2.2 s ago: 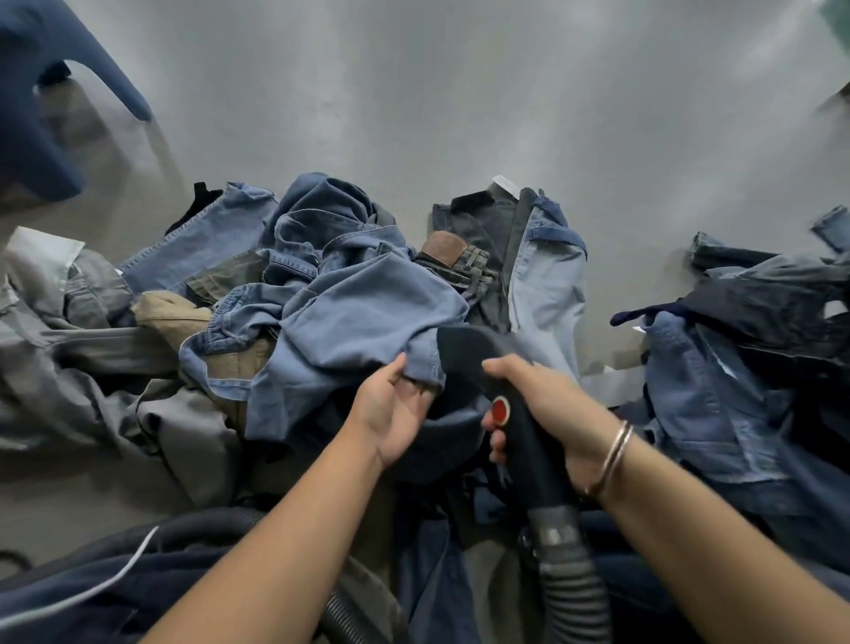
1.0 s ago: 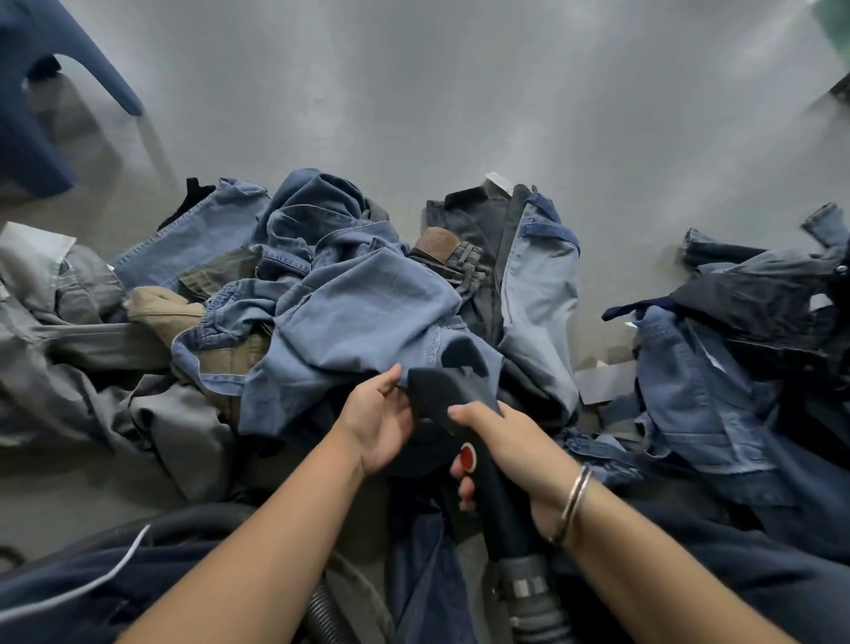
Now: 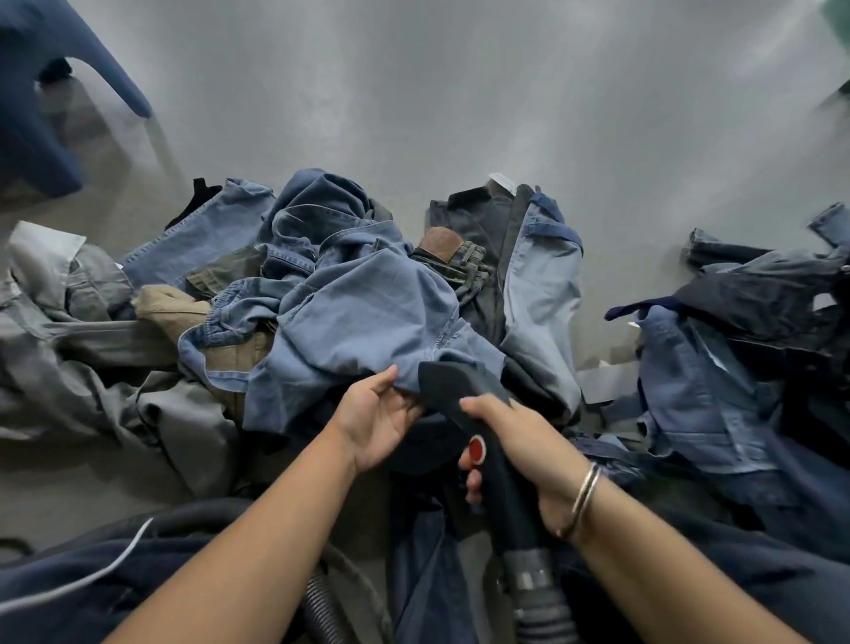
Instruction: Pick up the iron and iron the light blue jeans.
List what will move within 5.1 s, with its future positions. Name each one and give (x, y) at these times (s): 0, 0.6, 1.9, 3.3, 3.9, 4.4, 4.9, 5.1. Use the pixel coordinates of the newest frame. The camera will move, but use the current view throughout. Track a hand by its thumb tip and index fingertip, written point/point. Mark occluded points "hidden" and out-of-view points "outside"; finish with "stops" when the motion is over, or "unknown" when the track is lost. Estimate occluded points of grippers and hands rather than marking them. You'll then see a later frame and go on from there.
black handheld iron with red button and hose: (493, 441) (469, 378) (637, 364) (665, 354) (646, 350) (721, 341) (689, 354) (688, 344)
light blue jeans: (348, 319) (347, 321) (376, 322) (371, 317) (375, 311) (410, 291) (391, 331) (388, 330)
left hand: (402, 367)/(437, 368) (401, 406)/(424, 403) (439, 297)/(435, 290) (400, 372)/(399, 353) (426, 298)/(422, 295) (482, 36)/(456, 66) (358, 281)/(341, 287) (403, 348)/(380, 330)
right hand: (452, 404)/(457, 426) (444, 349)/(451, 374) (604, 319)/(598, 323) (650, 326)/(617, 328) (619, 321)/(611, 309) (717, 318)/(659, 301) (666, 339)/(634, 335) (675, 329)/(650, 316)

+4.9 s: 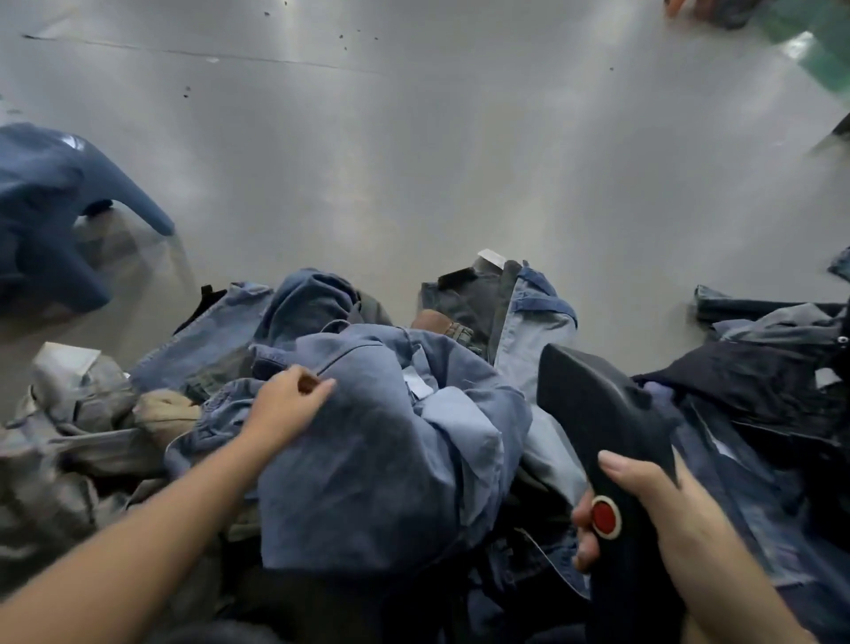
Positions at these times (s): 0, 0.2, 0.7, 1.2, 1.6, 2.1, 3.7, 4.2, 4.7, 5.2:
black handheld iron with red button and hose: (624, 485) (606, 483) (615, 475) (636, 471) (713, 470) (658, 480) (689, 492) (684, 500) (532, 541) (447, 624)
light blue jeans: (365, 432) (367, 429) (368, 425) (364, 412) (395, 393) (373, 405) hidden (388, 409) (365, 437) (365, 434)
left hand: (330, 385)/(315, 391) (381, 448)/(360, 428) (329, 471)/(330, 463) (429, 439)/(436, 423) (420, 392)/(431, 385) (407, 438)/(388, 431) unknown
right hand: (592, 471)/(574, 455) (584, 471)/(573, 446) (591, 456)/(581, 440) (566, 466)/(599, 424) (700, 446)/(656, 414) (639, 462)/(618, 442) (672, 477)/(636, 420) (661, 476)/(632, 432) (503, 482)/(500, 487) (429, 549)/(425, 584)

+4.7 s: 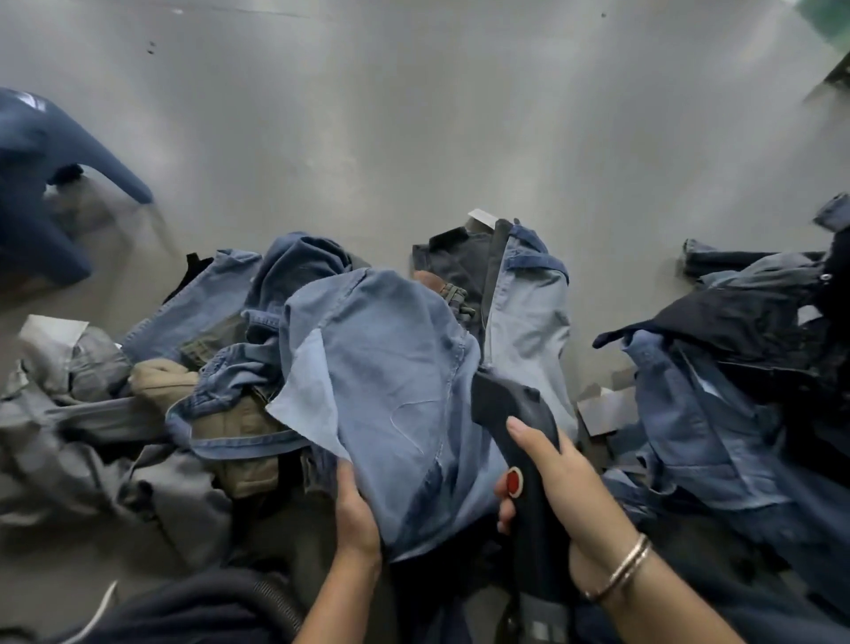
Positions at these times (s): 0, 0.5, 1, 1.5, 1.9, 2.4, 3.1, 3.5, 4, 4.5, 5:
black handheld iron with red button and hose: (531, 471) (452, 553) (464, 413) (500, 484) (457, 476) (530, 311) (564, 417) (567, 414) (702, 360) (647, 383) (635, 384)
light blue jeans: (365, 392) (365, 390) (355, 395) (358, 391) (359, 392) (358, 388) (373, 367) (377, 367) (381, 314) (375, 362) (384, 361)
left hand: (346, 447)/(374, 442) (391, 507)/(391, 491) (386, 522)/(381, 495) (381, 517)/(383, 492) (393, 506)/(406, 482) (371, 473)/(360, 446) (466, 444)/(450, 381) (467, 437)/(471, 433) (362, 356)/(342, 349) (364, 452)/(400, 446) (386, 327)/(406, 311)
right hand: (502, 420)/(500, 426) (433, 488)/(429, 521) (442, 364)/(445, 397) (476, 421)/(473, 480) (435, 423)/(434, 471) (516, 262)/(509, 308) (545, 346)/(521, 384) (549, 343)/(528, 381) (736, 284)/(640, 320) (656, 311)/(594, 339) (638, 318)/(585, 340)

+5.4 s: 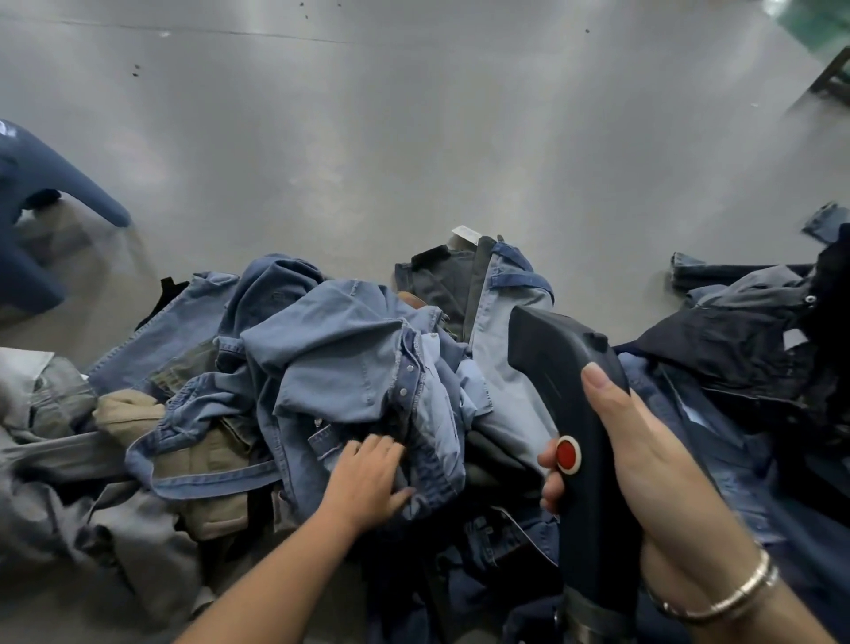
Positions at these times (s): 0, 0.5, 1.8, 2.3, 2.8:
black handheld iron with red button and hose: (591, 441) (666, 414) (661, 416) (648, 423) (701, 424)
light blue jeans: (348, 385) (366, 310) (341, 345) (361, 369) (369, 354)
left hand: (404, 509)/(386, 474) (340, 197)/(348, 199) (264, 213)/(323, 232) (326, 219)/(323, 233) (326, 387)/(343, 404)
right hand: (585, 373)/(542, 387) (692, 344)/(611, 364) (696, 351)/(611, 369) (668, 345)/(591, 370) (758, 349)/(638, 365)

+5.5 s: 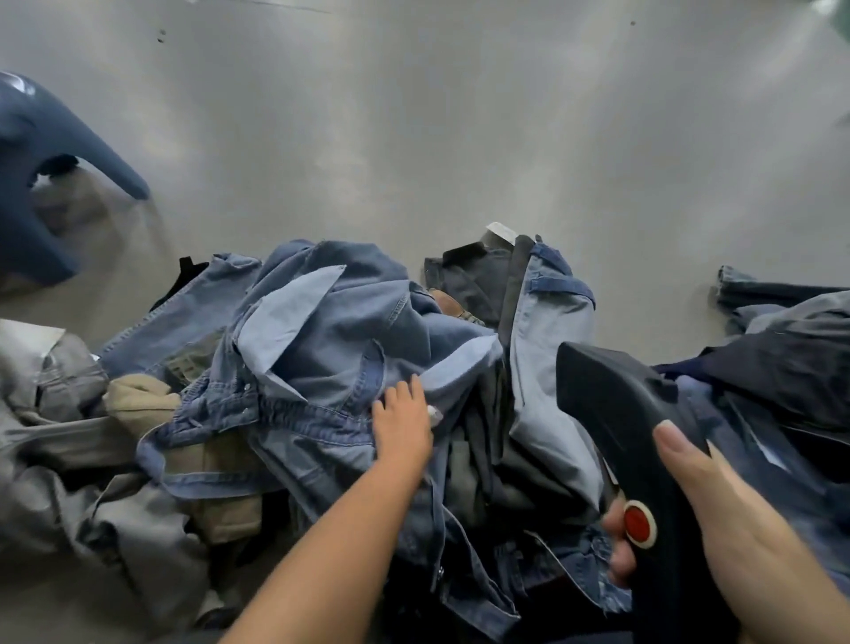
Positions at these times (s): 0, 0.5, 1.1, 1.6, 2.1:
black handheld iron with red button and hose: hidden hidden (523, 519) (443, 429) (509, 318)
light blue jeans: hidden (387, 389) (386, 398) (367, 394) (367, 395)

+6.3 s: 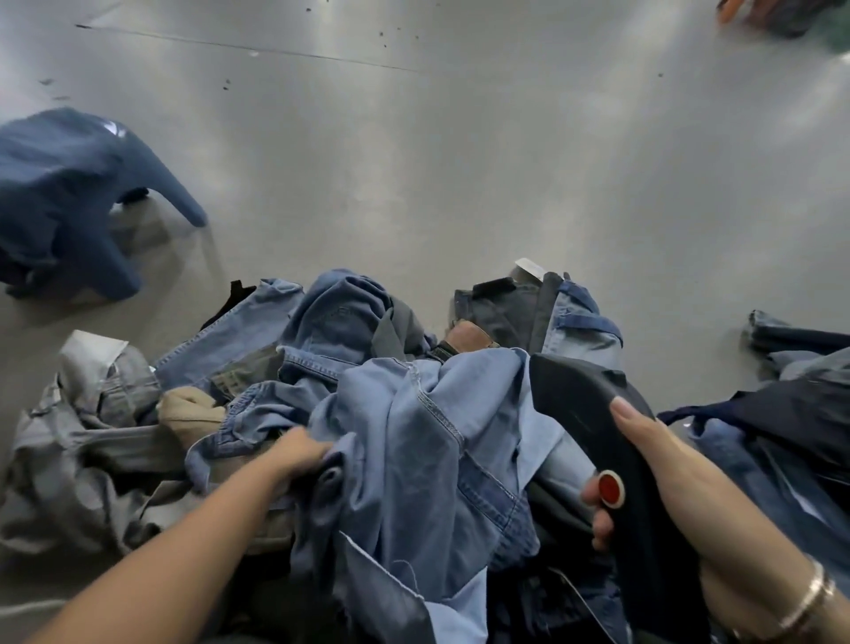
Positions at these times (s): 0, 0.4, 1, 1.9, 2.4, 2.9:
black handheld iron with red button and hose: hidden hidden hidden (545, 462) (447, 472) (457, 345)
light blue jeans: hidden hidden hidden (424, 432) (410, 422) (400, 427)

